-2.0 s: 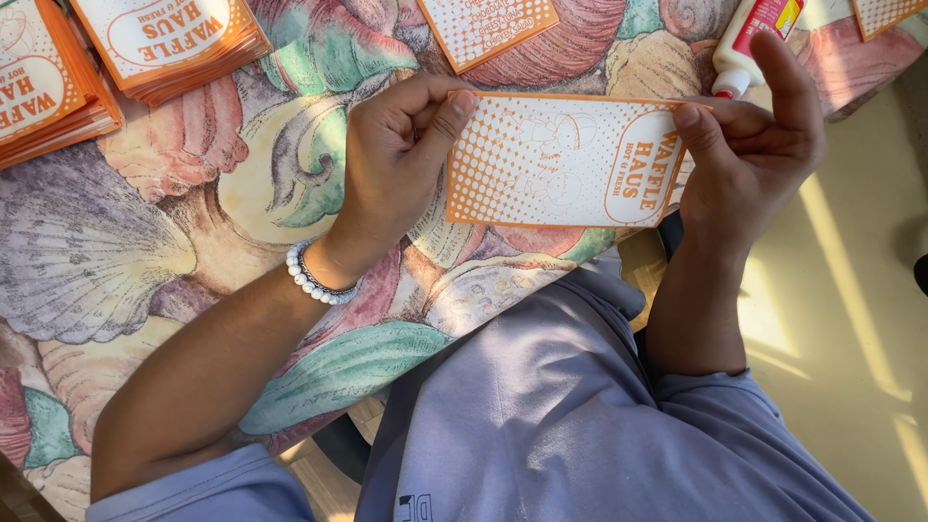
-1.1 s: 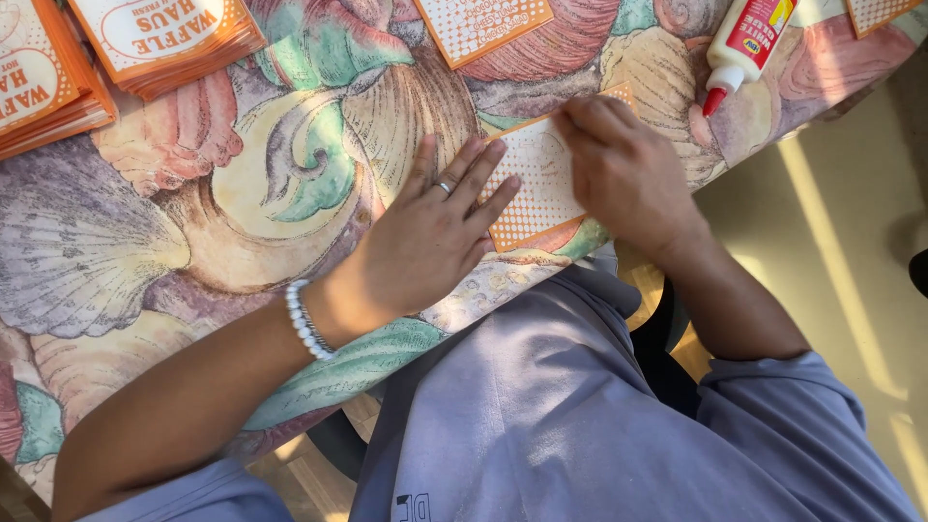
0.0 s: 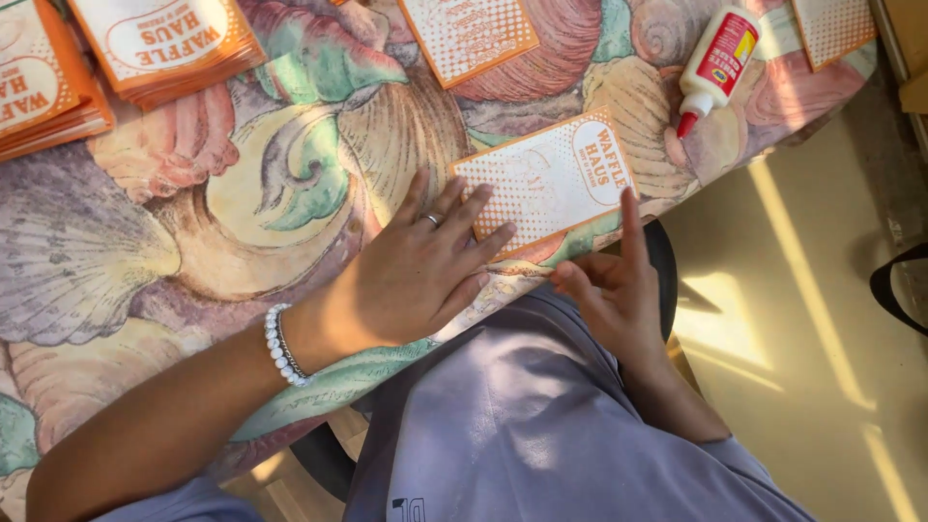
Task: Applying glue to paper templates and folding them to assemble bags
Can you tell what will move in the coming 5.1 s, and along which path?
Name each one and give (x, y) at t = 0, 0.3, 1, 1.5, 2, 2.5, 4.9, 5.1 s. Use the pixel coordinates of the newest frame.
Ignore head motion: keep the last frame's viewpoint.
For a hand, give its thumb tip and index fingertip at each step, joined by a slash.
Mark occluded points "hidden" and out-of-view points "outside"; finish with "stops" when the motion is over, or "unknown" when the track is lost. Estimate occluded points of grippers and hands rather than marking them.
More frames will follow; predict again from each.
orange and white Waffle Haus paper bag: (545, 183) (545, 183) (540, 182) (568, 188) (616, 90) outside outside outside
orange and white Waffle Haus paper bag template: (467, 32) (467, 32) (467, 32) (467, 32) (467, 32) (467, 32) outside outside
left hand: (489, 280)/(514, 224) (472, 223)/(468, 155) (489, 256)/(494, 189) (532, 205)/(528, 106) (567, 114)/(567, 113) (483, 78)/(480, 17) (430, 48)/(431, 53) (437, 48)/(431, 56)
right hand: (564, 263)/(630, 190) (585, 247)/(594, 231) (611, 223)/(615, 238) (639, 197)/(662, 199) (627, 138)/(682, 56) outside (523, 56)/outside (462, 56)/(448, 33)

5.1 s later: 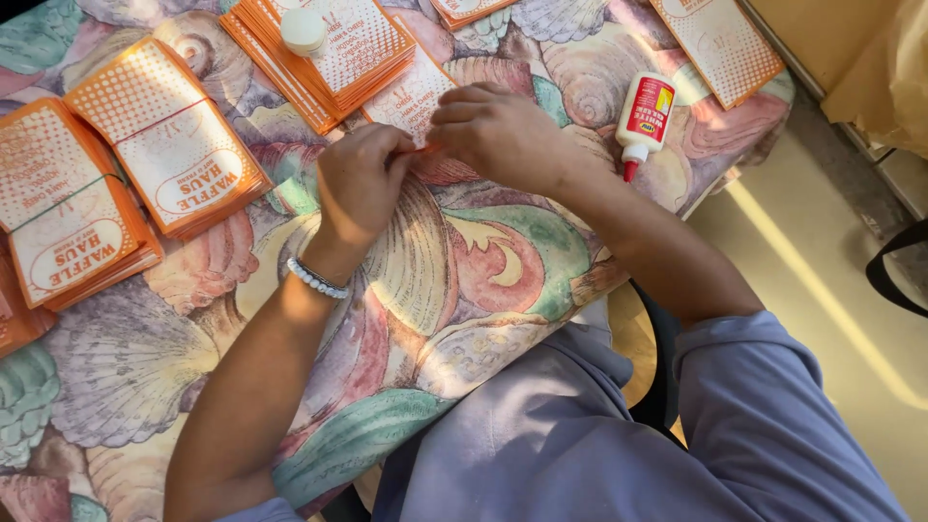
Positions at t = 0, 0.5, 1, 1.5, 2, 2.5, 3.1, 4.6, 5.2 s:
orange and white Waffle Haus paper bag template: (410, 99) (432, 110) (504, 176) (529, 145) (518, 211) (525, 178) (515, 202) (517, 196) (510, 191)
white glue bottle with red nozzle: (645, 117) (645, 117) (645, 117) (645, 117) (645, 117) (645, 117) (644, 115) (566, 283) (585, 277)
left hand: (415, 147)/(411, 155) (416, 142)/(420, 132) (492, 208)/(497, 202) (482, 215)/(505, 196) (509, 216)/(505, 224) (465, 217)/(467, 227) (508, 253)/(535, 207) (494, 299)/(532, 241) (489, 297)/(532, 240)
right hand: (435, 152)/(421, 137) (471, 155)/(470, 151) (559, 179)/(570, 139) (584, 183)/(608, 133) (554, 225)/(573, 182) (603, 159)/(624, 144) (626, 121)/(675, 83) (524, 284)/(547, 265) (549, 268)/(575, 255)

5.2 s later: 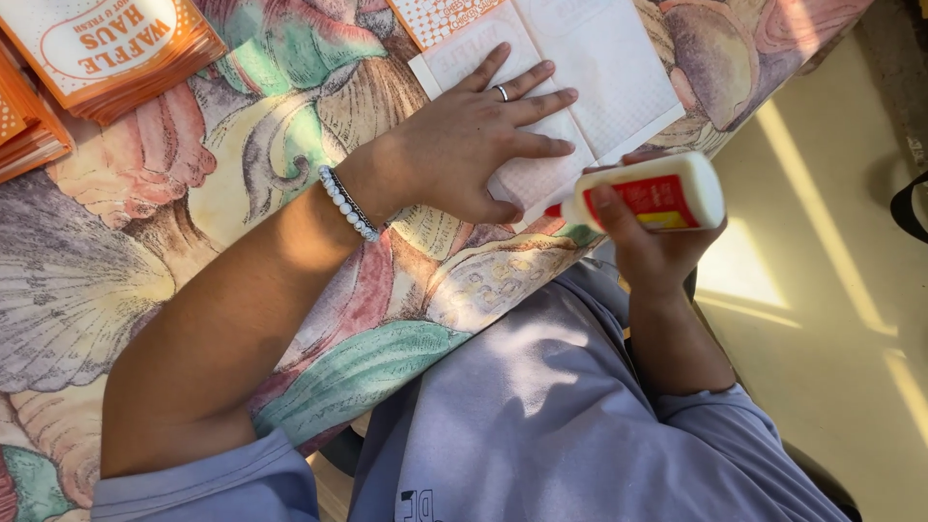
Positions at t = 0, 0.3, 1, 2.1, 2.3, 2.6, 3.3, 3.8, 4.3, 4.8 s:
orange and white Waffle Haus paper bag template: (551, 84) (551, 89) (552, 91) (554, 94) (554, 92) (554, 92) (553, 91) (563, 102) (548, 117) (547, 121)
white glue bottle with red nozzle: (645, 199) (612, 208) (627, 209) (641, 191) (701, 154) (677, 162) (704, 143) (791, 133) (785, 140) (771, 144)
left hand: (516, 220)/(571, 152) (515, 219)/(570, 151) (511, 214)/(569, 150) (515, 214)/(571, 147) (511, 213)/(572, 146) (513, 214)/(571, 146) (512, 214)/(571, 146) (546, 197)/(594, 151) (533, 129)/outside (533, 120)/(611, 12)
right hand: (596, 187)/(630, 170) (564, 200)/(596, 182) (582, 192)/(616, 179) (612, 175)/(647, 162) (673, 131)/(701, 127) (655, 141)/(682, 133) (689, 121)/(707, 112) (797, 112)/(782, 107) (782, 118)/(758, 124) (767, 122)/(742, 135)

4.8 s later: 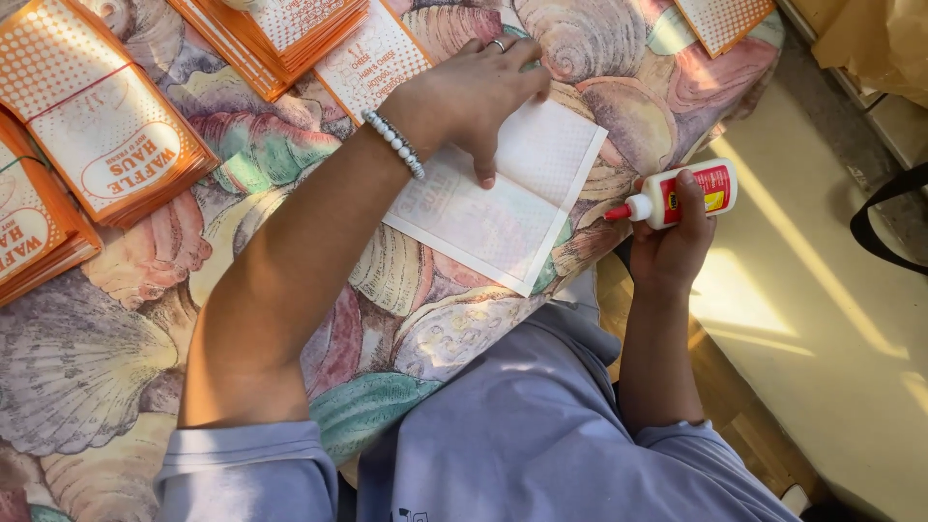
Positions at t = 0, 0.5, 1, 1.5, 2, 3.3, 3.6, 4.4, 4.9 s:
orange and white Waffle Haus paper bag template: (496, 188) (516, 195) (529, 141) (501, 133) (500, 138) (509, 141) stops
white glue bottle with red nozzle: (684, 194) (685, 189) (642, 199) (586, 226) (592, 219) (591, 222) (659, 186) (644, 197) (690, 175)
left hand: (483, 189)/(537, 98) (515, 177)/(529, 119) (494, 120)/(487, 89) (466, 197)/(506, 173) (493, 230)/(511, 188) stops
right hand: (683, 175)/(668, 186) (686, 171)/(677, 171) (627, 183)/(663, 173) (553, 216)/(577, 205) (550, 207)/(579, 198) (556, 203)/(586, 197) (624, 168)/(669, 173) (617, 177)/(639, 172) (665, 155)/(696, 157)

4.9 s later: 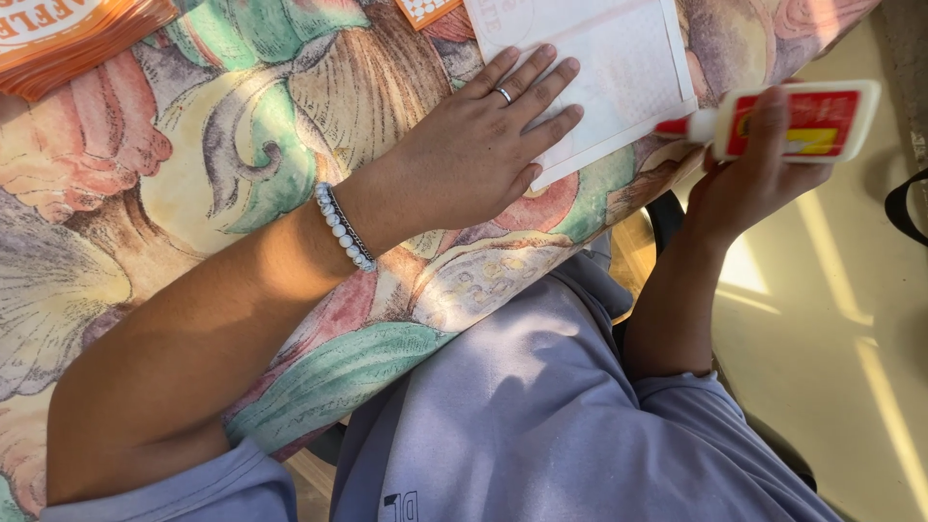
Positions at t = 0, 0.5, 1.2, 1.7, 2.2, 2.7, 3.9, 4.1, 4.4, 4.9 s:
orange and white Waffle Haus paper bag template: (583, 52) (582, 54) (610, 86) (618, 86) (625, 123) (691, 84) (609, 173) (608, 175) (618, 167) (609, 166)
white glue bottle with red nozzle: (786, 123) (821, 106) (785, 10) outside stops
left hand: (545, 167)/(579, 109) (546, 169)/(579, 110) (535, 163)/(551, 136) (554, 179)/(527, 191) (576, 120)/(562, 127) (600, 126)/(601, 100) (612, 97)/(612, 76) (610, 97)/(609, 82) (602, 80)/(599, 63) (595, 67)/(598, 71)
right hand: (776, 95)/(802, 101) (810, 80)/(824, 92) outside (753, 90)/(763, 1) (727, 111)/(736, 67) (751, 62)/outside (676, 76)/outside (671, 79)/outside (686, 77)/outside (651, 116)/outside

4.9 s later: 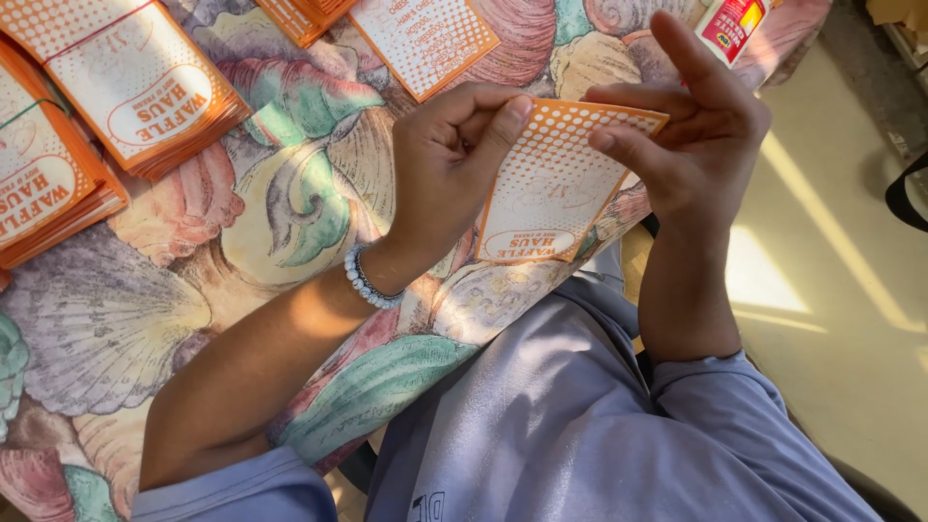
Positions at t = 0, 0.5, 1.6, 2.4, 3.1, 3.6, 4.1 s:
orange and white Waffle Haus paper bag template: (558, 177) (541, 199) (592, 133) (575, 130) (576, 152) (582, 195) (534, 177)
left hand: (523, 106)/(532, 109) (540, 124)/(540, 126) (517, 101)/(510, 108) (496, 85)/(483, 96) (492, 98)/(486, 111) outside/(14, 442) (123, 369)/(69, 344)
right hand: (588, 137)/(659, 22) (557, 127)/(603, 44) (630, 157)/(708, 35) (700, 81)/(833, 4) (655, 77)/(727, 3) (631, 130)/(644, 93) (569, 93)/(574, 56)

